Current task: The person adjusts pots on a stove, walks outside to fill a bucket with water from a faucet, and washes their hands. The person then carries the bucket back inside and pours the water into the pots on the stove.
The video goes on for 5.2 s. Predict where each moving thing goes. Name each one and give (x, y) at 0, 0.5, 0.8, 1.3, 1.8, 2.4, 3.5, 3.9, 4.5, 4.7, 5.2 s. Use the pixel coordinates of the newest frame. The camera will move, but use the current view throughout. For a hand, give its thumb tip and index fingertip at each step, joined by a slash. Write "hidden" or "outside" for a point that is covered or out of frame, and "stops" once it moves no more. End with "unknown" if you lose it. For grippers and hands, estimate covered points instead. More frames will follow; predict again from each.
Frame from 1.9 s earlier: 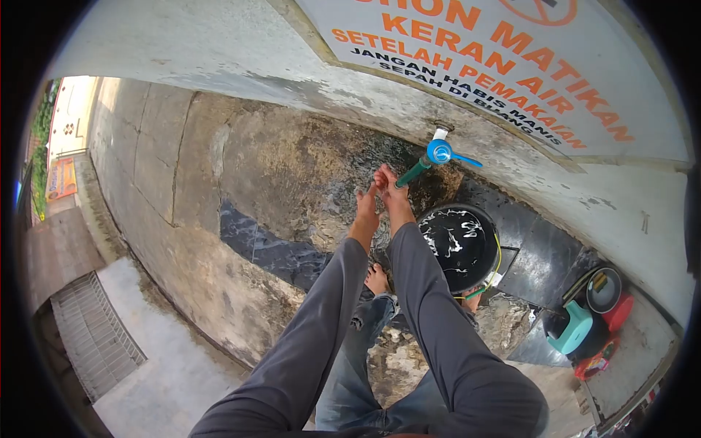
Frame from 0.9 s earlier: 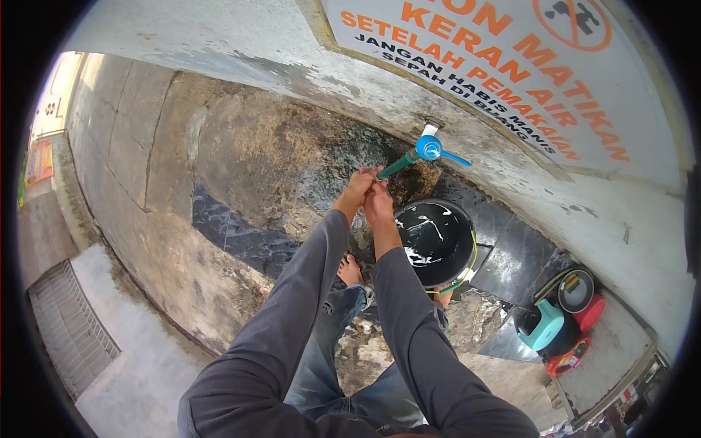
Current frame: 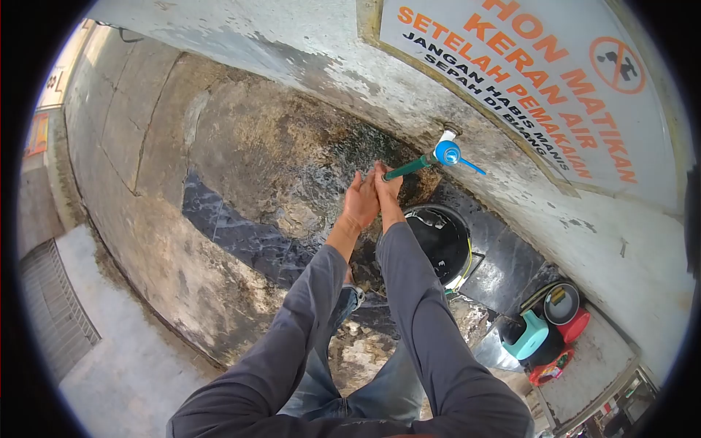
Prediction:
black bucket with yellow handle: (437, 243) (437, 243) (437, 243) (437, 243) (437, 243) (434, 264) (473, 430) outside outside outside outside
blue faucet lever handle: (457, 158) (457, 158) (457, 158) (457, 158) (461, 160) (449, 172) (449, 172) hidden hidden hidden hidden
left hand: (359, 174)/(383, 171) (384, 165)/(378, 165) (388, 174)/(380, 155) (348, 176)/(344, 176) (488, 195)/(484, 174) (345, 283)/(378, 259) (483, 420)/(476, 415) (511, 419)/(507, 418) outside outside outside
right hand: (377, 163)/(378, 169) (390, 179)/(382, 168) (383, 181)/(382, 168) (354, 212)/(353, 216) (449, 286)/(468, 287) (458, 287)/(456, 297) outside outside outside outside outside

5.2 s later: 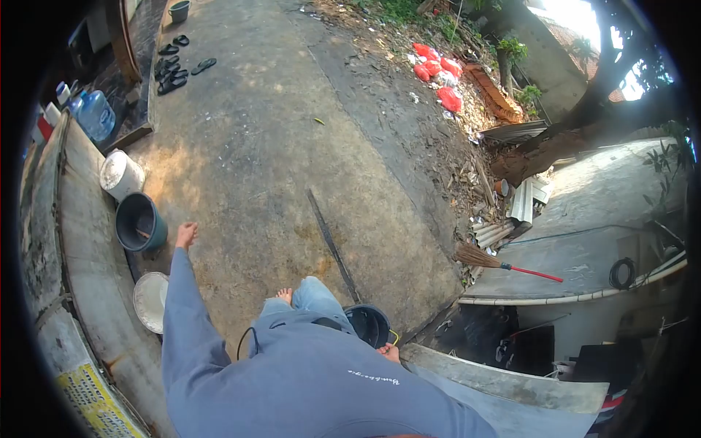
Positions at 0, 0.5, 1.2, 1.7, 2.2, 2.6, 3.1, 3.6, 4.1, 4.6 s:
black bucket with yellow handle: (367, 326) (345, 174) (320, 65) (295, 26) outside outside outside (132, 5) (94, 30) hidden
left hand: (197, 224)/(197, 224) (215, 110)/(212, 111) (204, 37)/(201, 39) (206, 33)/(202, 38) (194, 17)/(192, 21) (170, 6)/(166, 10) (166, 22)/(166, 25) (107, 33)/(107, 36) unknown
right hand: (387, 342)/(389, 348) (363, 171)/(366, 174) (335, 56)/(336, 55) (308, 16)/(310, 15) outside outside outside outside (97, 23)/(99, 21) unknown

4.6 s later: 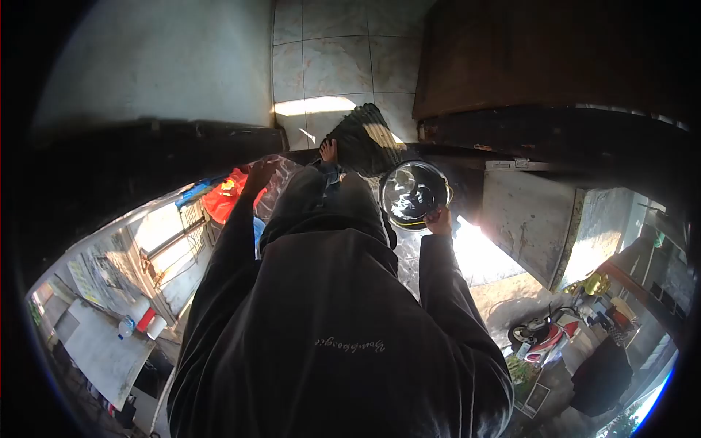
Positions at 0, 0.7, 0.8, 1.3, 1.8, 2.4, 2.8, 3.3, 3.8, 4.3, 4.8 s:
black bucket with yellow handle: (415, 194) (407, 95) (409, 78) outside outside outside outside outside (610, 11) hidden hidden
left hand: (278, 163)/(279, 156) (286, 1)/(286, 0) outside outside outside outside outside unknown
right hand: (440, 203)/(440, 212) (427, 106)/(429, 113) (428, 87)/(430, 93) outside outside outside outside outside (616, 16)/(614, 19) unknown

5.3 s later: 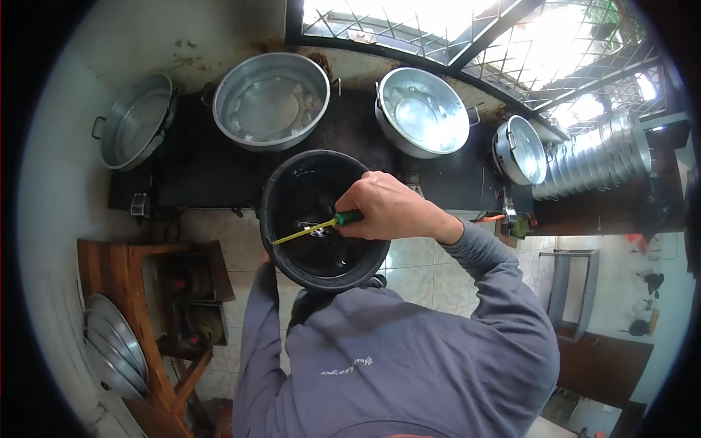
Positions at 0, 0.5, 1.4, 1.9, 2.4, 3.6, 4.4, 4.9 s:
black bucket with yellow handle: (324, 221) (281, 165) (269, 127) (264, 122) (265, 123) (266, 125) (203, 131) (122, 138)
left hand: (273, 230)/(286, 228) (250, 196)/(267, 199) (247, 178)/(266, 183) (243, 171)/(263, 176) (246, 173)/(264, 176) (243, 174)/(266, 181) (196, 183)/(216, 184) (136, 191)/(152, 187)
right hand: (349, 227)/(358, 216) (268, 126)/(274, 117) (242, 68)/(253, 64) (241, 67)/(254, 63) (244, 68)/(255, 64) (248, 70)/(258, 65) (147, 75)/(156, 68) (77, 110)/(81, 102)

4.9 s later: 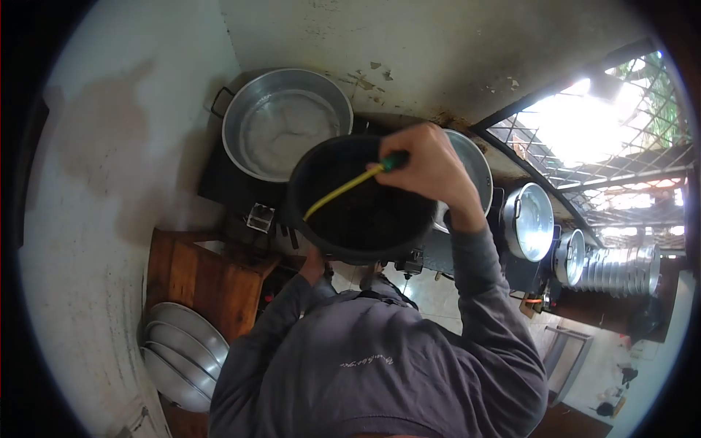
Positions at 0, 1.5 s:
black bucket with yellow handle: (363, 199) (319, 161)
left hand: (314, 235)/(326, 230) (307, 189)/(335, 189)
right hand: (386, 175)/(392, 161) (292, 115)/(296, 106)

